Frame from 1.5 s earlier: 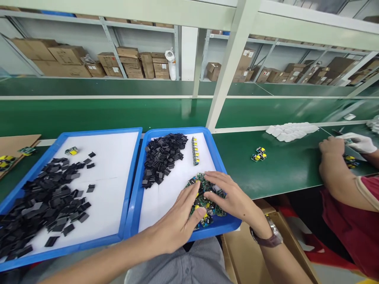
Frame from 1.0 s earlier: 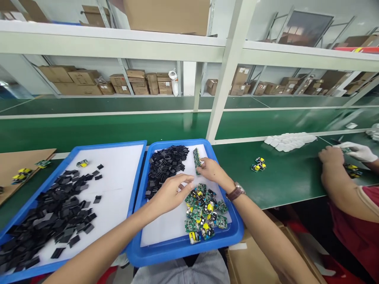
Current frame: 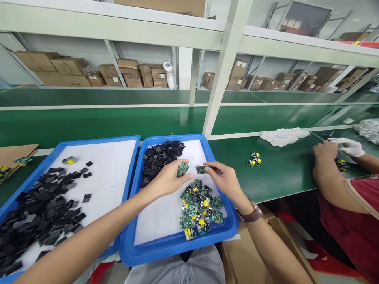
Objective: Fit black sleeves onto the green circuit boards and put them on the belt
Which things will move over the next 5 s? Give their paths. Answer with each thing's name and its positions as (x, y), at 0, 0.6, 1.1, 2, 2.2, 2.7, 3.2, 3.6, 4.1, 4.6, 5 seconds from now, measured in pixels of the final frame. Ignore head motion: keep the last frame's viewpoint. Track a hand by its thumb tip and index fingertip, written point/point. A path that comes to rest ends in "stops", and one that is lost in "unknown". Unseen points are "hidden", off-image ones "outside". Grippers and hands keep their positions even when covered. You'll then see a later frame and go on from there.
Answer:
strip of green circuit boards: (184, 169) (199, 165) (204, 166) (199, 167) (199, 172) hidden hidden hidden hidden hidden hidden
green circuit board with yellow transformer: hidden hidden hidden hidden hidden hidden hidden hidden (176, 189) (163, 221) (162, 225)
black sleeve: hidden hidden hidden hidden hidden hidden (178, 162) (179, 164) (203, 193) (173, 224) (174, 217)
left hand: (197, 175)/(194, 165) (204, 171)/(205, 163) (214, 166)/(210, 165) (200, 151)/(204, 162) (199, 160)/(202, 170) (187, 185)/(195, 177) (180, 195)/(188, 188) (176, 190)/(182, 184) (176, 194)/(187, 184) (171, 227)/(176, 232) (165, 228)/(169, 219)
right hand: (204, 169)/(200, 166) (208, 170)/(204, 167) (207, 171)/(200, 164) (201, 170)/(195, 167) (202, 173)/(199, 170) (199, 176)/(196, 171) (179, 168)/(178, 167) (182, 165)/(181, 165) (206, 197)/(198, 190) (180, 229)/(176, 216) (182, 221)/(173, 218)

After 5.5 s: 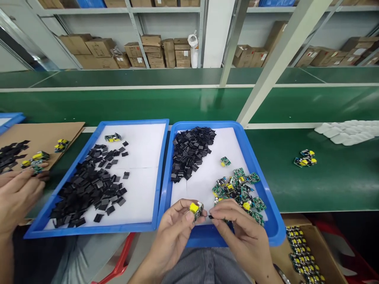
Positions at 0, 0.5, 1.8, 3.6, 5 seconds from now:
green circuit board with yellow transformer: (196, 210) (207, 208) (204, 219) (309, 168) (308, 170)
green circuit board with yellow transformer: (225, 162) (225, 162) (225, 162) (225, 162) (192, 208)
black sleeve: (211, 216) (217, 208) (208, 218) hidden hidden
left hand: (193, 211)/(196, 204) (207, 216)/(207, 198) (207, 228)/(207, 213) unknown
right hand: (216, 219)/(212, 221) (222, 213)/(216, 211) (213, 225)/(205, 226) (317, 158)/(314, 160) (205, 175)/(201, 176)

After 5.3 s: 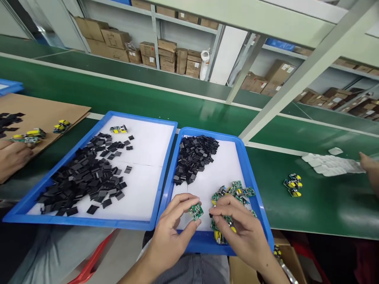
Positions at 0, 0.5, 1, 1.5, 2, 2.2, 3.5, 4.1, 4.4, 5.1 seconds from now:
green circuit board with yellow transformer: (196, 211) (208, 217) (212, 223) (213, 224) (213, 223) (211, 223) (218, 243) stops
black sleeve: (211, 215) (219, 217) (217, 219) (217, 222) (216, 224) (217, 222) (225, 238) stops
left hand: (195, 219)/(200, 202) (209, 230)/(212, 208) (215, 235)/(217, 214) (216, 235)/(221, 218) (211, 230)/(224, 218) (212, 230)/(218, 211) (217, 245)/(231, 233) (217, 242)/(227, 230) (218, 245)/(228, 232) (217, 243)/(231, 233)
right hand: (218, 215)/(210, 214) (224, 219)/(221, 216) (218, 224)/(216, 224) (219, 224)/(219, 232) (218, 222)/(218, 229) (219, 222)/(216, 219) (225, 236)/(226, 238) (226, 239)/(225, 231) (226, 237)/(228, 235) (225, 235)/(225, 235)

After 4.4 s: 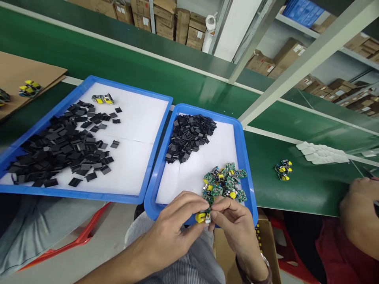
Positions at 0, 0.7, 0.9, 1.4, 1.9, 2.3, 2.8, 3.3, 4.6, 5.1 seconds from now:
left hand: (202, 220)/(214, 208) (202, 218)/(217, 210) (203, 219)/(218, 212) (202, 222)/(220, 214) (201, 219)/(218, 208) (199, 224)/(217, 211) (200, 226)/(212, 211) (200, 223)/(215, 210) (199, 222)/(213, 210) (197, 223)/(217, 214)

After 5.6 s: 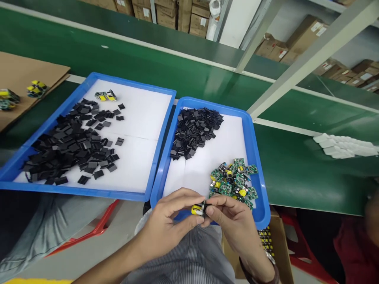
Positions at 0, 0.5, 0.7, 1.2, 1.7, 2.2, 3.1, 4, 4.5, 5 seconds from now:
green circuit board with yellow transformer: (199, 209) (194, 205) (194, 202) (194, 203) (201, 209) (206, 219) (200, 220) (205, 209) (297, 165) (298, 166)
green circuit board with yellow transformer: hidden hidden hidden hidden hidden hidden hidden hidden (215, 193) (204, 196)
black sleeve: (205, 208) (206, 204) (206, 201) (207, 201) (210, 206) (211, 217) (208, 226) (219, 208) hidden hidden
left hand: (201, 217)/(210, 201) (201, 213)/(210, 198) (197, 209)/(208, 200) (198, 208)/(209, 196) (198, 214)/(215, 201) (201, 222)/(219, 211) (203, 237)/(217, 213) (206, 214)/(230, 208) (206, 194)/(219, 181) (198, 199)/(212, 190)
right hand: (208, 210)/(207, 205) (208, 203)/(207, 202) (208, 201)/(206, 201) (209, 204)/(207, 198) (210, 207)/(209, 204) (211, 214)/(211, 216) (212, 237)/(212, 209) (218, 235)/(219, 202) (310, 158)/(307, 155) (209, 156)/(202, 152)

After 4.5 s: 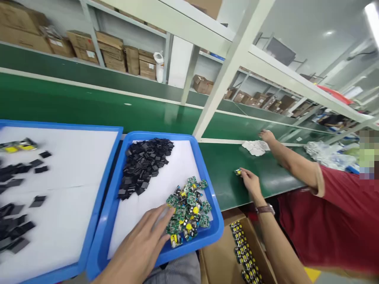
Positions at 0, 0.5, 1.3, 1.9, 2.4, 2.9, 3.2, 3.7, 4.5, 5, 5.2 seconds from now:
green circuit board with yellow transformer: (174, 226) (162, 235) (158, 240) (155, 234) (152, 235) (161, 229) (168, 235) (165, 235) (164, 239) (161, 240) (161, 237)
black sleeve: hidden hidden (153, 184) (168, 186) (170, 221) (184, 227) (179, 228) (173, 231) (169, 234) (165, 237) (166, 234)
left hand: (166, 231)/(176, 211) (156, 243)/(169, 224) (154, 251)/(162, 233) (153, 244)/(163, 228) (165, 222)/(166, 235) (158, 239)/(168, 221) (169, 246)/(170, 222) (165, 249)/(170, 218) (164, 246)/(174, 221) (160, 249)/(172, 223) (161, 247)/(166, 222)
right hand: (241, 166)/(240, 163) (163, 189)/(156, 186) (157, 186)/(150, 185) (169, 189)/(160, 187) (177, 218)/(171, 219) (189, 229)/(185, 226) (183, 230)/(181, 230) (177, 237)/(171, 235) (173, 238)/(169, 242) (170, 240)/(166, 244) (170, 236)/(167, 237)

